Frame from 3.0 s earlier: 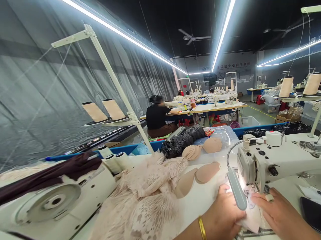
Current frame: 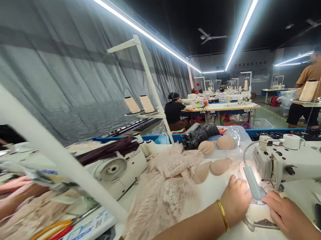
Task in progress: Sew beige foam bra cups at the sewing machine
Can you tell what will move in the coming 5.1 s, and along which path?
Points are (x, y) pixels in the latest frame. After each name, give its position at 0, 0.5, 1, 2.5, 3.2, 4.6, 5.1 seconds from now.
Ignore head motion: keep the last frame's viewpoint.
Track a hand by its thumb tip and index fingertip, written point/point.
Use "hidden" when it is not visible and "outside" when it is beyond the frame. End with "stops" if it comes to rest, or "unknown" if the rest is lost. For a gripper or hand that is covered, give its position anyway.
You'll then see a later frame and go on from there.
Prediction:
beige bra cup with lace: (246, 181) (241, 173) stops
beige bra cup with lace: hidden (181, 207) outside (238, 230) outside (247, 233) (237, 209)
left hand: (251, 202)/(249, 202) (206, 238)/(202, 216) unknown

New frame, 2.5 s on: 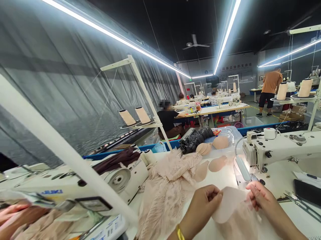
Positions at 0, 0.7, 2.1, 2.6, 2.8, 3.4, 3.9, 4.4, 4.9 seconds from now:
beige bra cup with lace: (234, 210) (245, 225) (239, 208) (233, 196) (233, 195) (240, 191) (241, 190) (241, 191) (243, 187)
left hand: (222, 193)/(221, 202) (240, 238)/(234, 224) (232, 218)/(234, 214) (225, 187)/(224, 177) (224, 175)/(224, 178) (243, 195)/(239, 199) (247, 198)/(244, 200) (247, 198)/(245, 198) (247, 194)/(246, 193)
right hand: (250, 183)/(246, 192) (254, 208)/(251, 201) (254, 189)/(250, 191) (250, 201)/(251, 210) (250, 201)/(250, 205) (258, 192)/(253, 197) (260, 194)/(252, 198) (263, 197)/(252, 197) (263, 194)/(251, 192)

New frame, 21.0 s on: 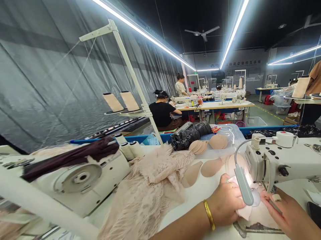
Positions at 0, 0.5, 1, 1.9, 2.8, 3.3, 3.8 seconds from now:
beige bra cup with lace: (252, 207) (252, 205) (252, 206) hidden hidden hidden (231, 219)
left hand: (243, 210)/(241, 208) (252, 231)/(245, 226) (249, 219)/(243, 218) unknown
right hand: (266, 202)/(260, 202) (267, 224)/(262, 234) (263, 213)/(260, 221) unknown

